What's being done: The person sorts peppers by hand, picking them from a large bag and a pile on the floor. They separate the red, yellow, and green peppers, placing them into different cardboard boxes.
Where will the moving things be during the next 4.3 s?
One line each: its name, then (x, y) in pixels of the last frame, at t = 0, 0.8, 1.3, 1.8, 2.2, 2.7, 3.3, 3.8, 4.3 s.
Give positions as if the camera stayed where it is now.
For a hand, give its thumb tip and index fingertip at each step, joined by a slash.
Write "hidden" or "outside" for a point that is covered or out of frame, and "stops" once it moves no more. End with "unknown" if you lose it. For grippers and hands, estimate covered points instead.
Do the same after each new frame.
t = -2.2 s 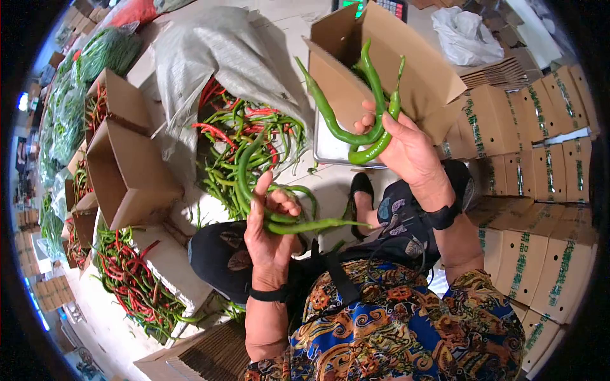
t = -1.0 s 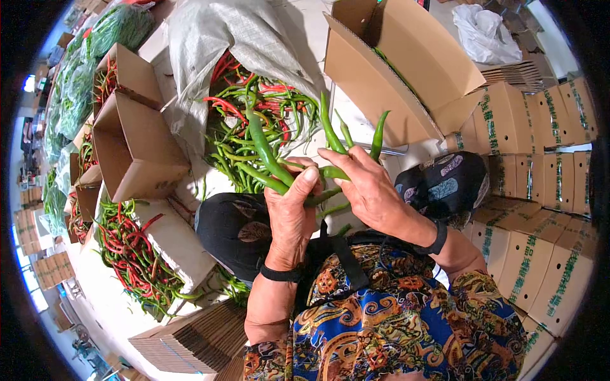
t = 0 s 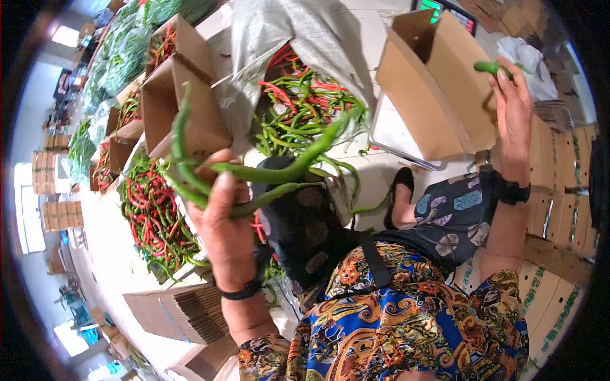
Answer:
bunch of long green peppers: (212, 186) (212, 258) (313, 210) (341, 191) hidden hidden hidden hidden hidden
long wavy green pepper: (286, 173) (215, 181) (381, 135) (391, 165) (447, 129) hidden hidden hidden hidden
bunch of thick green peppers: hidden hidden hidden hidden hidden hidden (268, 143) (282, 141) (292, 138)
bunch of light green peppers: hidden hidden hidden hidden hidden hidden (288, 137) (301, 131) (307, 127)
left hand: (228, 174)/(221, 152) (196, 242)/(203, 201) (309, 175)/(315, 148) (345, 150)/(350, 128) (219, 164)/(230, 135) (278, 200)/(280, 198) (279, 150)/(256, 146) (286, 142)/(288, 141) (295, 133)/(299, 134)
right hand: (505, 74)/(499, 61) (347, 184)/(336, 166) (378, 132)/(358, 129) (371, 177)/(359, 170) (435, 125)/(427, 117) (366, 156)/(364, 149) (296, 146)/(295, 127) (303, 143)/(304, 134) (319, 136)/(313, 114)

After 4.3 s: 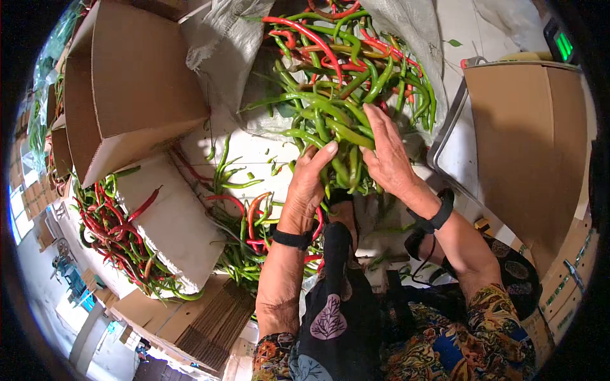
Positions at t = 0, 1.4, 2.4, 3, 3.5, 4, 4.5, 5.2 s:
bunch of thick green peppers: (322, 143) (314, 163) (326, 167) (306, 180) (315, 185) (366, 191) (380, 175) (275, 143)
bunch of light green peppers: (353, 129) (402, 127) hidden hidden hidden hidden hidden hidden
bunch of curved green peppers: hidden hidden hidden (363, 136) (396, 155) (430, 181) (436, 200) (511, 192)
left hand: (332, 143)/(333, 132) (312, 156)/(318, 139) (331, 166)/(329, 152) (323, 186)/(319, 169) (324, 183)/(319, 163) (425, 207)/(404, 165) (414, 193)/(405, 160) (267, 106)/(248, 96)
right hand: (370, 147)/(370, 109) (404, 129)/(388, 124) (184, 20)/(186, 31) (358, 140)/(380, 123) (408, 173)/(390, 155) (423, 221)/(409, 160) (426, 233)/(407, 187) (508, 208)/(490, 189)

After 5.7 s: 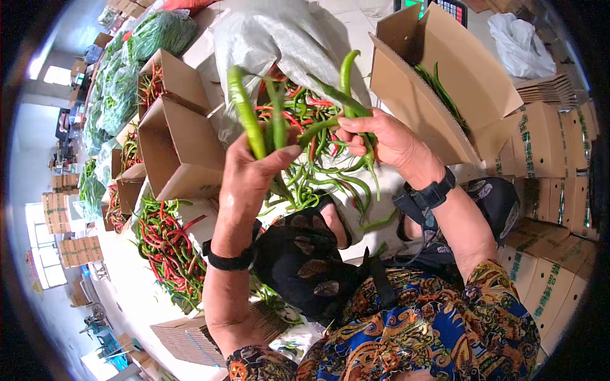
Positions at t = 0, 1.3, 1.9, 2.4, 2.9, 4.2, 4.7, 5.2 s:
bunch of thick green peppers: (265, 138) (330, 249) (339, 236) (319, 235) (295, 236) (311, 199) (318, 208) (334, 208)
bunch of curved green peppers: (351, 114) (421, 167) (445, 140) (445, 88) hidden hidden hidden hidden
pair of long green peppers: hidden hidden hidden hidden hidden (416, 210) (492, 145) (501, 162)
pair of straight green peppers: hidden hidden hidden hidden hidden (337, 196) (342, 217) (358, 224)
left hand: (298, 150)/(290, 131) (317, 228)/(328, 212) (313, 212)/(338, 197) (277, 208)/(316, 188) (243, 206)/(274, 181) (282, 189)/(299, 169) (280, 188)/(305, 165) (307, 190)/(327, 168)
right hand: (346, 120)/(337, 124) (434, 186)/(398, 168) (444, 141)/(426, 124) (447, 110)/(442, 83) (347, 235)/(343, 224) (429, 162)/(418, 180) (518, 95)/(508, 101) (528, 104)/(517, 113)

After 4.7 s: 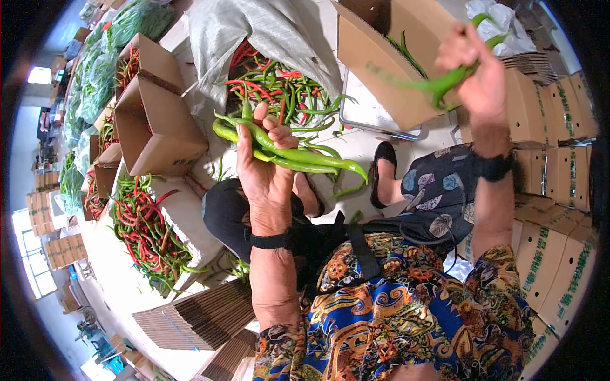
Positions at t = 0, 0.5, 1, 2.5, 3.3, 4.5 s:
bunch of thick green peppers: (274, 148) (290, 147) (302, 155) (333, 142) (106, 135) hidden
pair of long green peppers: (453, 76) (462, 80) (427, 31) hidden hidden hidden
pair of straight green peppers: (300, 157) (317, 163) (331, 170) (358, 109) (420, 62) hidden
left hand: (235, 128)/(260, 105) (262, 128)/(282, 107) (275, 127)/(296, 105) (361, 141)/(353, 131) (105, 132)/(113, 125) (271, 189)/(270, 180)
right hand: (473, 26)/(462, 31) (480, 24)/(467, 30) (418, 33)/(425, 26) (359, 124)/(342, 117) (425, 37)/(402, 36) (338, 157)/(339, 152)

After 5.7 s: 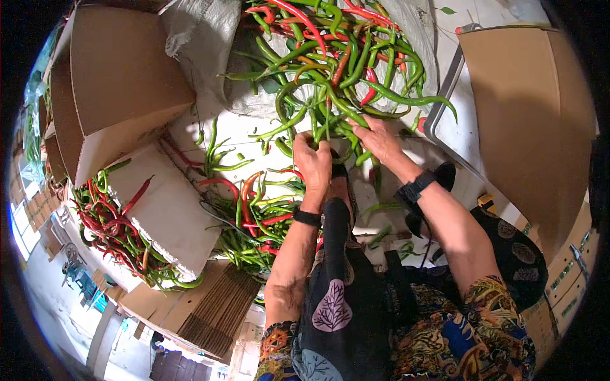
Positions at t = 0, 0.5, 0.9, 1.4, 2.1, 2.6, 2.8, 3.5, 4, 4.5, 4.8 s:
bunch of curly green peppers: (315, 133) (301, 142) (289, 184) hidden (465, 345) (472, 330) (466, 326) (474, 316) (446, 303) (441, 297) (465, 341)
pair of bent green peppers: (355, 119) (378, 138) (487, 168) hidden (573, 288) hidden hidden hidden hidden hidden hidden
pair of hooked green peppers: hidden hidden hidden hidden (473, 322) (477, 316) (476, 310) (484, 301) (503, 310) (542, 282) (541, 298)
left hand: (321, 142)/(308, 134) (316, 145)/(314, 141) (321, 187)/(311, 134) unknown
right hand: (355, 128)/(353, 120) (372, 148)/(356, 146) (475, 183)/(448, 170) unknown

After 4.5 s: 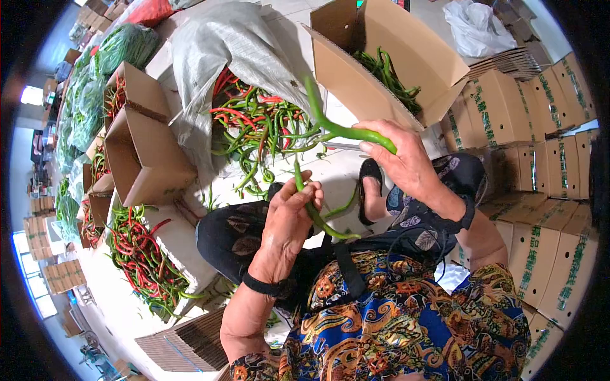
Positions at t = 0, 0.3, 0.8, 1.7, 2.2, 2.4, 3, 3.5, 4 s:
bunch of curly green peppers: (311, 205) (295, 194) (302, 188) hidden hidden hidden hidden hidden hidden
pair of hooked green peppers: (353, 133) (361, 140) (368, 168) (360, 55) hidden hidden hidden hidden hidden
white woven sack: (234, 55) (234, 55) (234, 55) (234, 55) (235, 65) (234, 66) (235, 72) (228, 86) (228, 86)
bunch of green and orange peppers: hidden hidden hidden hidden (252, 137) (254, 138) (257, 154) (237, 137) (230, 156)
bunch of slim green peppers: hidden hidden hidden hidden hidden hidden hidden (289, 134) (282, 115)
left hand: (306, 187)/(306, 172) (301, 177)/(303, 162) (323, 171)/(320, 157) (146, 151)/(148, 148) (277, 138)/(264, 126) (274, 144)/(264, 127) (268, 163)/(262, 154) (245, 143)/(238, 130) (235, 157)/(237, 158)
right hand: (367, 146)/(360, 128) (377, 150)/(373, 130) (366, 187)/(362, 155) (341, 98)/(333, 87) (305, 100)/(315, 84) (310, 105)/(310, 96) (295, 121)/(301, 112) (299, 144)/(303, 134) (281, 135)/(283, 137)

